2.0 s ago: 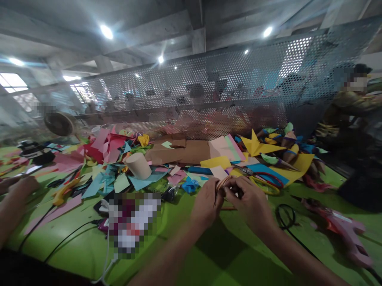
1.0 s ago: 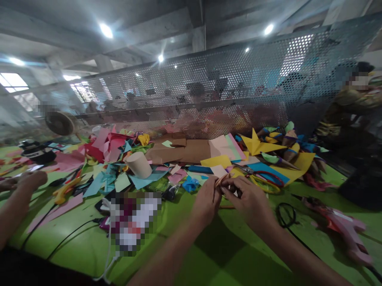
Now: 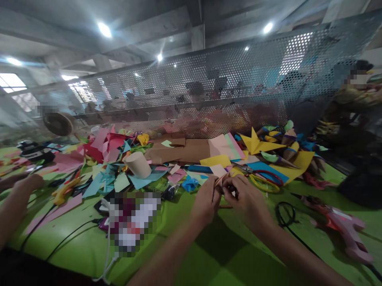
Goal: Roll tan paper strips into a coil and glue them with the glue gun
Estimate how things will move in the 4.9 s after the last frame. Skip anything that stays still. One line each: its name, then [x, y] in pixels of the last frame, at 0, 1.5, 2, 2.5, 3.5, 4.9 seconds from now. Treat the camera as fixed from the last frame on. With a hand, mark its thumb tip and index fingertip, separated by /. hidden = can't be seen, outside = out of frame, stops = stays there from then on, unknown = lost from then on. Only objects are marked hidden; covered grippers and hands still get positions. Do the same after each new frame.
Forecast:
tan paper strip coil: [220, 183] [219, 185] [219, 187] [219, 185] [220, 180] [217, 174]
left hand: [220, 185]/[226, 183] [227, 198]/[220, 178] [226, 199]/[219, 180] [229, 193]/[221, 185] [225, 190]/[221, 177] [220, 185]/[216, 174]
right hand: [225, 186]/[225, 188] [233, 180]/[230, 170] [229, 180]/[227, 179] [229, 178]/[228, 177] [236, 173]/[232, 165] [231, 180]/[231, 163]

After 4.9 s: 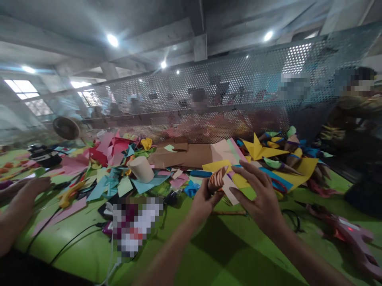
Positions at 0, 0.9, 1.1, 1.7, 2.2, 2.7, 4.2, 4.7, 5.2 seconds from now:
tan paper strip coil: [219, 180] [221, 192] [222, 196] [221, 198] [219, 200] [222, 201] [224, 214] [225, 216] [227, 218]
pink hot glue gun: [347, 234] [347, 234] [347, 234] [347, 234] [347, 234] [347, 234] [283, 204] [284, 210] hidden
left hand: [223, 191]/[218, 180] [213, 193]/[215, 187] [218, 195]/[218, 191] [230, 211]/[221, 199] [214, 188]/[218, 202] [223, 196]/[220, 202] [224, 214]/[228, 210] [225, 216]/[226, 213] [227, 219]/[220, 213]
right hand: [234, 186]/[233, 169] [315, 225]/[311, 211] unknown

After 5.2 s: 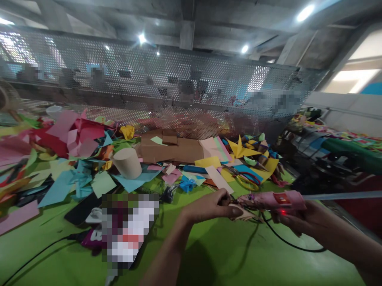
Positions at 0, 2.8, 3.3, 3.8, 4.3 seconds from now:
tan paper strip coil: [239, 211] [237, 203] [242, 208] [242, 209] [233, 195]
left hand: [242, 213]/[229, 207] [244, 219]/[237, 202] [236, 213]/[234, 210] [238, 216]/[237, 211] [242, 208]/[236, 198]

